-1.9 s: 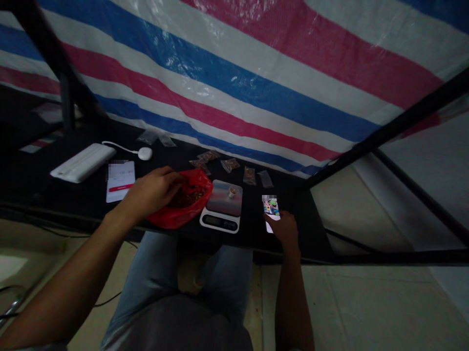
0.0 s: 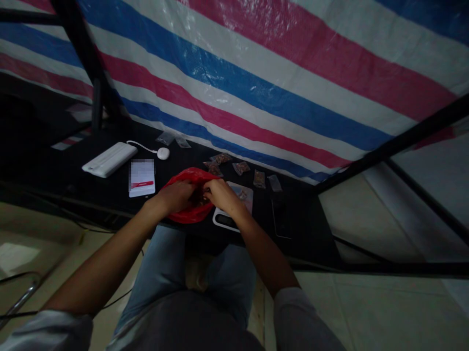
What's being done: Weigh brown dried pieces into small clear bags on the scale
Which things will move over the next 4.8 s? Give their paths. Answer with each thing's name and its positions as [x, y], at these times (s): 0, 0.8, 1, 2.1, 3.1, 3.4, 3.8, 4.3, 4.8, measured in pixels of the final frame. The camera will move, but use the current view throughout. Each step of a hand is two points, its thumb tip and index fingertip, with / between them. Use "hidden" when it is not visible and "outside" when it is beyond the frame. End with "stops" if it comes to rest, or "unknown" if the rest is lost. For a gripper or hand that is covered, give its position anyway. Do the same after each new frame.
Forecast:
right hand: [207, 194]/[202, 197] [245, 187]/[242, 182] [245, 189]/[242, 183] [263, 197]/[260, 195] [256, 196]/[253, 195] [258, 193]/[253, 193] [237, 195]/[228, 193] [201, 199]/[199, 194] [209, 192]/[205, 194]

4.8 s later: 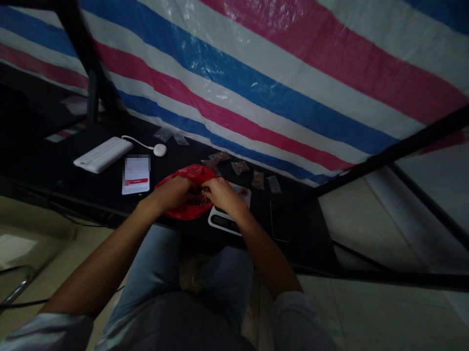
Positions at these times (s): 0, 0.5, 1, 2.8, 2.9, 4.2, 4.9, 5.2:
right hand: [205, 192]/[201, 193] [239, 185]/[234, 178] [245, 194]/[240, 194] [264, 208]/[259, 204] [268, 217]/[265, 212] [247, 214]/[243, 213] [247, 189]/[241, 188] [247, 188]/[241, 187]

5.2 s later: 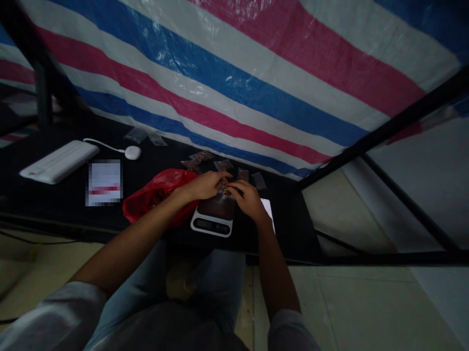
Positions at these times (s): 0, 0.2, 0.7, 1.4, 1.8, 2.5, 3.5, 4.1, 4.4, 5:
small clear bag of brown pieces: [243, 175] [243, 175] [243, 175] [246, 168] [248, 164] [203, 193] [214, 198] [215, 194] stops
left hand: [224, 185]/[233, 180] [223, 182]/[233, 178] [232, 175]/[241, 176] [240, 182]/[249, 188] [249, 167]/[252, 160] [209, 199]/[210, 185] [220, 203]/[220, 185] [223, 201]/[218, 175] [224, 202]/[216, 176] [222, 200]/[218, 183]
right hand: [230, 188]/[224, 187] [246, 187]/[241, 185] [271, 225]/[277, 234] [267, 225]/[281, 235] [275, 220]/[280, 232] [235, 209]/[240, 199] [223, 199]/[216, 191] [217, 194]/[212, 188] [217, 196]/[217, 188] [221, 192]/[222, 182]

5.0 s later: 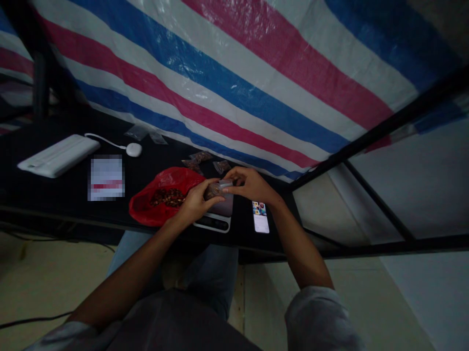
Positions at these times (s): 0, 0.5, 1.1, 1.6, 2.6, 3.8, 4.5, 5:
small clear bag of brown pieces: [216, 190] [216, 191] [215, 201] [215, 203] [204, 199] [217, 159] stops
left hand: [223, 198]/[219, 181] [220, 199]/[213, 174] [213, 195]/[214, 197] [217, 197]/[218, 199] [201, 189]/[199, 192] unknown
right hand: [224, 190]/[225, 181] [223, 200]/[224, 187] [231, 198]/[229, 199] [228, 201]/[227, 204] [238, 210]/[238, 212] [268, 225]/[265, 216] [265, 227]/[266, 215] [256, 219]/[265, 214]

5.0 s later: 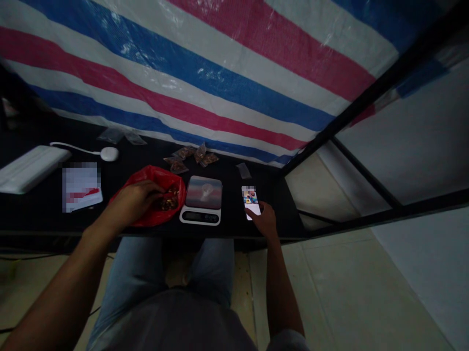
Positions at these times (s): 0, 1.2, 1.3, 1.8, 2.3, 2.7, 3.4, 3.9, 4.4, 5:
red plastic bag: [150, 196] [143, 204] [146, 203] [136, 203] [135, 187] [141, 198] [145, 199] [155, 189] stops
left hand: [160, 194]/[164, 194] [157, 198]/[159, 199] [157, 197]/[159, 197] [148, 180]/[151, 163] [129, 151]/[140, 153] [144, 165]/[153, 167] [149, 210]/[155, 196] [154, 200]/[162, 194] [156, 190]/[163, 190] [163, 191]/[168, 189]
right hand: [247, 208]/[257, 202] [246, 207]/[258, 202] [246, 208]/[258, 202] [174, 218]/[168, 209] [185, 203]/[175, 205] [153, 198]/[146, 196] [166, 197]/[159, 202] [161, 190]/[157, 191] [199, 175]/[194, 171] [205, 187]/[201, 183]

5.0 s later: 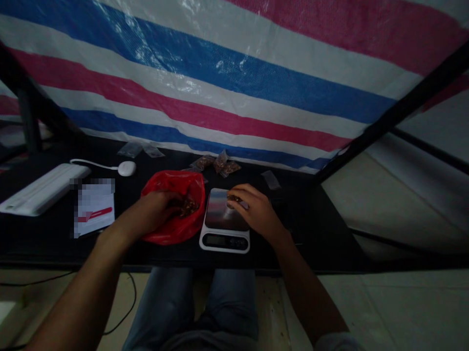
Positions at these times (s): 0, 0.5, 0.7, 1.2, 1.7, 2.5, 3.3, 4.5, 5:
left hand: [180, 207]/[186, 205] [175, 206]/[183, 205] [177, 207]/[184, 205] [189, 207]/[194, 203] [232, 200]/[236, 199] [237, 204]/[243, 201] [241, 195]/[245, 192] [231, 195]/[234, 199] [226, 203]/[233, 200]
right hand: [230, 202]/[224, 197] [235, 204]/[229, 208] [235, 208]/[229, 210] [232, 207]/[224, 204] [247, 197]/[240, 197] [247, 209]/[245, 204] [245, 200]/[240, 197] [246, 212]/[244, 211] [232, 203]/[226, 207]

